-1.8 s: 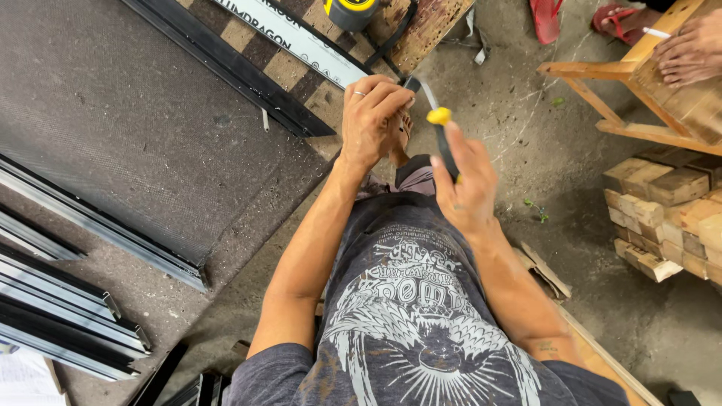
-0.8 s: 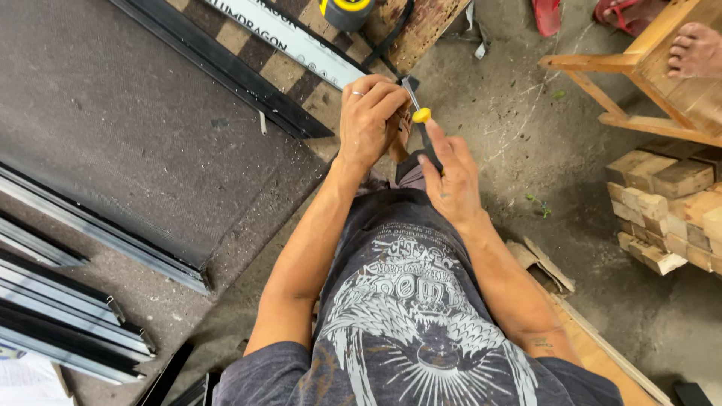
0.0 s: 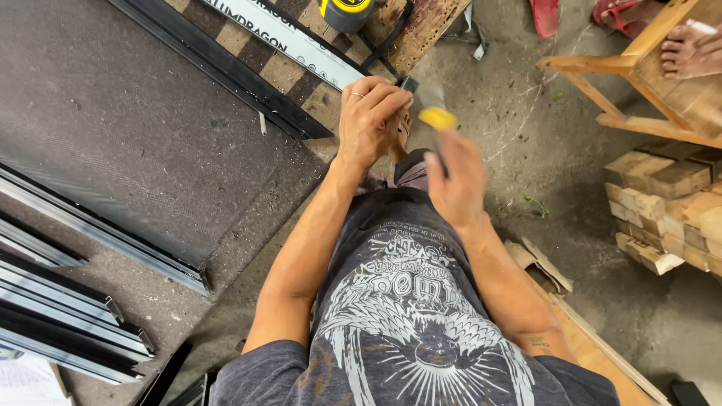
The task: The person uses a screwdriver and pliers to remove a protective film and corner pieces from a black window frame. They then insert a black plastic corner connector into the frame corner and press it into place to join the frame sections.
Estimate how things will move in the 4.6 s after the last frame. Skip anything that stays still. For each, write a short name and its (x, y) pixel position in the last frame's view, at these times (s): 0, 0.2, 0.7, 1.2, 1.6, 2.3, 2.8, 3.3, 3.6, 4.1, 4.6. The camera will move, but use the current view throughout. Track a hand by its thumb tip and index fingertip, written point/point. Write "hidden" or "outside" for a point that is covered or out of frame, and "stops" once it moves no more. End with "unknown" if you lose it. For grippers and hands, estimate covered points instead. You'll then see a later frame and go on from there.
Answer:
yellow and gray screwdriver: (442, 138) (469, 157) (464, 160) (476, 177) (465, 150) (508, 172) (485, 145) (445, 127) (497, 113) (474, 116) (531, 107)
black frame profile with white film: (282, 34) (280, 31) (282, 33) (274, 28) (279, 35) (282, 29) (280, 33) (282, 32) (269, 23) (258, 28) (260, 24)
left hand: (405, 106)/(407, 95) (407, 104)/(409, 94) (403, 111)/(410, 94) (418, 120)/(418, 103) (414, 110)/(413, 102) (409, 107)/(409, 95) (410, 103)/(408, 94) (404, 109)/(408, 91) (406, 90)/(408, 79) (413, 71)/(414, 63) (410, 81)/(409, 70)
right hand: (435, 161)/(444, 139) (445, 155)/(462, 130) (459, 180)/(464, 146) (479, 182)/(481, 165) (456, 167)/(469, 136) (501, 162)/(542, 128) (469, 145)/(491, 113) (444, 148)/(456, 111) (485, 137)/(516, 97) (473, 137)/(493, 97) (476, 108)/(492, 61)

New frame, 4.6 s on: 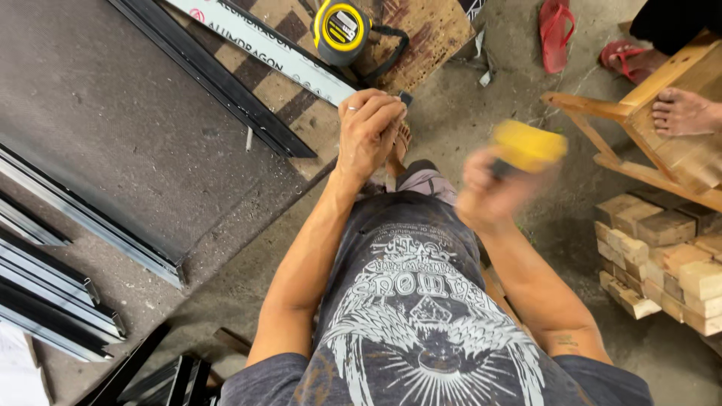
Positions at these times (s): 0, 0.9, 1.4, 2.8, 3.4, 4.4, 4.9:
yellow and gray screwdriver: (508, 165) (458, 148) (481, 135) (447, 134) (412, 130) (337, 74) (292, 41)
black frame profile with white film: (262, 47) (263, 47) (282, 46) (320, 79) (293, 45) (284, 26) (310, 39)
yellow and gray tape measure: (341, 32) (341, 32) (341, 32) (341, 32) (341, 32) (343, 11) outside
thin dark metal rod: hidden hidden (365, 115) (353, 152) hidden hidden (304, 238)
left hand: (401, 118)/(401, 108) (401, 118)/(400, 111) (381, 106)/(380, 98) (354, 149)/(349, 136) (359, 140)/(352, 122) (305, 176)/(292, 157) (302, 250)/(291, 235)
right hand: (458, 157)/(477, 117) (466, 168)/(440, 137) (451, 150)/(459, 145) (404, 132)/(405, 113) (376, 146)/(370, 139) (343, 117)/(324, 72) (292, 81)/(287, 59)

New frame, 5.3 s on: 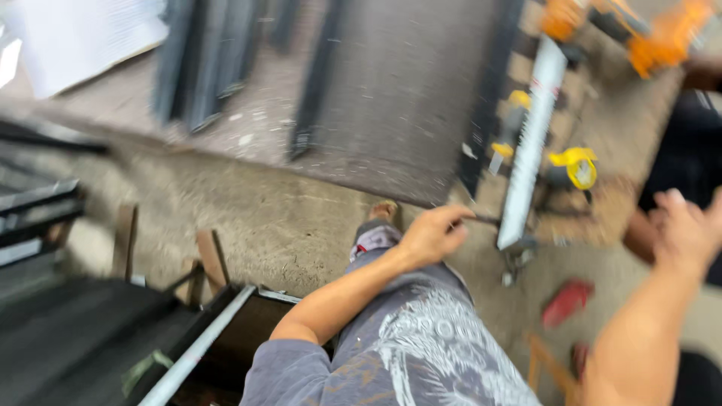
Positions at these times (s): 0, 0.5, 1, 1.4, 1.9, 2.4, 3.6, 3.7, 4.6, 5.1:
black frame profile with white film: (530, 141) (530, 141) (534, 167) (537, 168) (532, 160) (537, 162) (539, 155) (540, 154) (534, 149) (534, 149)
thin dark metal rod: (478, 219) (522, 230) hidden hidden hidden hidden (617, 276) (621, 277) (610, 273) (608, 271)
left hand: (464, 231)/(470, 216) (508, 240)/(513, 227) (539, 254)/(548, 247) (555, 257)/(563, 247) (561, 248)/(570, 236) (596, 247)/(601, 237) (624, 249)/(634, 241) (634, 255)/(645, 248) (625, 258)/(633, 257) (622, 257)/(630, 257)
right hand: (671, 197)/outside (681, 239)/outside (574, 273)/(590, 261) (580, 274)/(600, 264) (581, 268)/(604, 256) (584, 266)/(609, 257) (613, 264)/(635, 256) (614, 264)/(638, 256) (611, 268)/(630, 257) (610, 267)/(630, 256)

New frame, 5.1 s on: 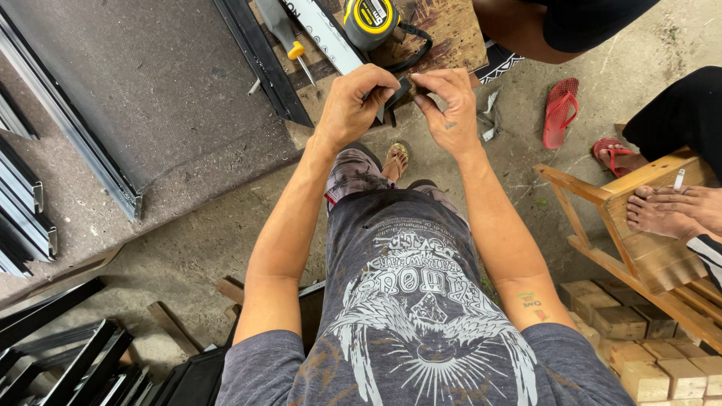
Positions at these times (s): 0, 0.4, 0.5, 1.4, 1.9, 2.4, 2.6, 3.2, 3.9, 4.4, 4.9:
black frame profile with white film: (320, 30) (322, 29) (321, 29) (322, 27) (281, 2) (303, 6) (303, 15) (309, 8) (309, 15) (315, 17) (327, 24)
yellow-handled pliers: hidden hidden hidden hidden outside outside (459, 5) (423, 106) (435, 101) (451, 116) (461, 123)
thin dark metal rod: (391, 115) (391, 114) (391, 114) (394, 112) (383, 116) (390, 104) (387, 113) (389, 107) (387, 109) (394, 112) (393, 134)
right hand: (416, 100)/(413, 78) (415, 100)/(413, 76) (414, 99)/(413, 76) (416, 100)/(415, 78) outside outside (438, 25)/outside (400, 139)/(432, 82) (400, 132)/(443, 73) (416, 141)/(473, 91) (434, 150)/(457, 97)

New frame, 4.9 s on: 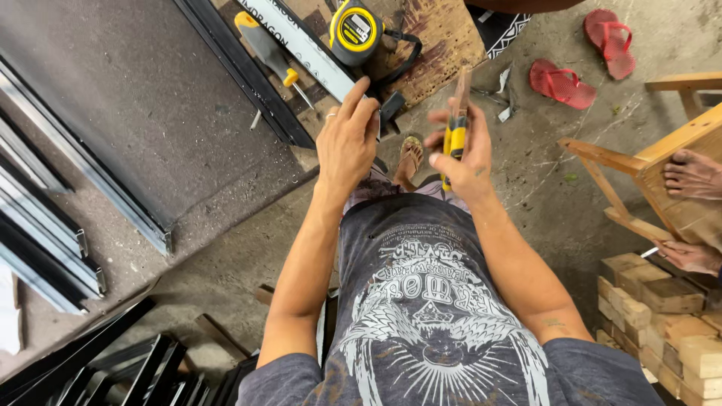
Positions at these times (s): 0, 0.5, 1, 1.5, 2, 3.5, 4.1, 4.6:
black frame profile with white film: (307, 52) (317, 62) (298, 79) (297, 91) (305, 100) (363, 59) (373, 61) (375, 23)
yellow-handled pliers: (457, 126) (446, 142) (398, 188) (374, 124) (353, 119) (477, 168) (467, 169) (487, 143)
yellow and gray tape measure: (355, 34) (355, 34) (355, 34) (355, 34) (355, 34) (355, 34) outside hidden
thin dark metal rod: (388, 147) (390, 169) hidden hidden hidden hidden hidden hidden
left hand: (375, 111)/(373, 101) (377, 143)/(377, 136) (336, 189)/(345, 185) (307, 200)/(319, 192) (308, 193)/(318, 189) (397, 97)/(401, 90) (417, 67)/(421, 65) (445, 113)/(450, 103)
right hand: (433, 157)/(450, 100) (424, 164)/(438, 116) (391, 217)/(379, 173) (355, 144)/(356, 102) (341, 149)/(337, 100) (457, 174)/(475, 149) (452, 163)/(467, 143) (465, 139)/(491, 121)

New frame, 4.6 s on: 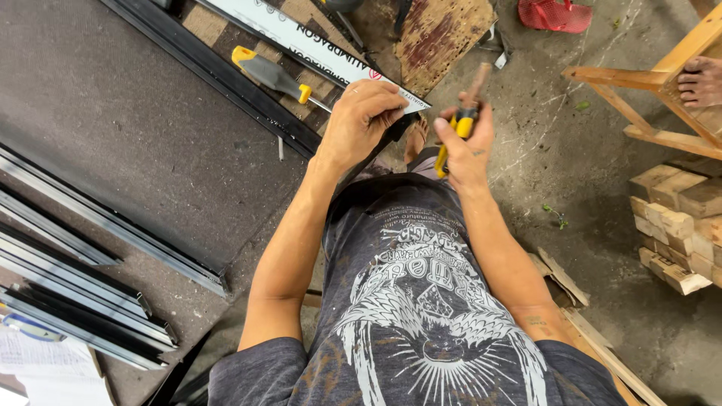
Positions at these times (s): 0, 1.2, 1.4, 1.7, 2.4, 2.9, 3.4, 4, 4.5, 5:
black frame profile with white film: (305, 43) (331, 39) (333, 35) (355, 21) (323, 12) (325, 12) (327, 8) (327, 15) (323, 12) (323, 7)
yellow-handled pliers: (463, 120) (468, 148) (456, 130) (473, 125) (499, 134) (458, 110) (454, 108) (456, 115) (450, 110) (459, 116)
left hand: (402, 108)/(404, 97) (417, 119)/(418, 113) (421, 109)/(423, 104) (429, 86)/(439, 82) (432, 88)/(441, 84) (435, 88)/(442, 84) stops
right hand: (439, 122)/(463, 95) (440, 153)/(465, 122) (438, 142)/(457, 106) (451, 141)/(473, 105) (458, 139)/(517, 93) (437, 134)/(480, 89) (439, 136)/(475, 91) (436, 134)/(478, 90) (434, 136)/(481, 85) (436, 133)/(479, 95)

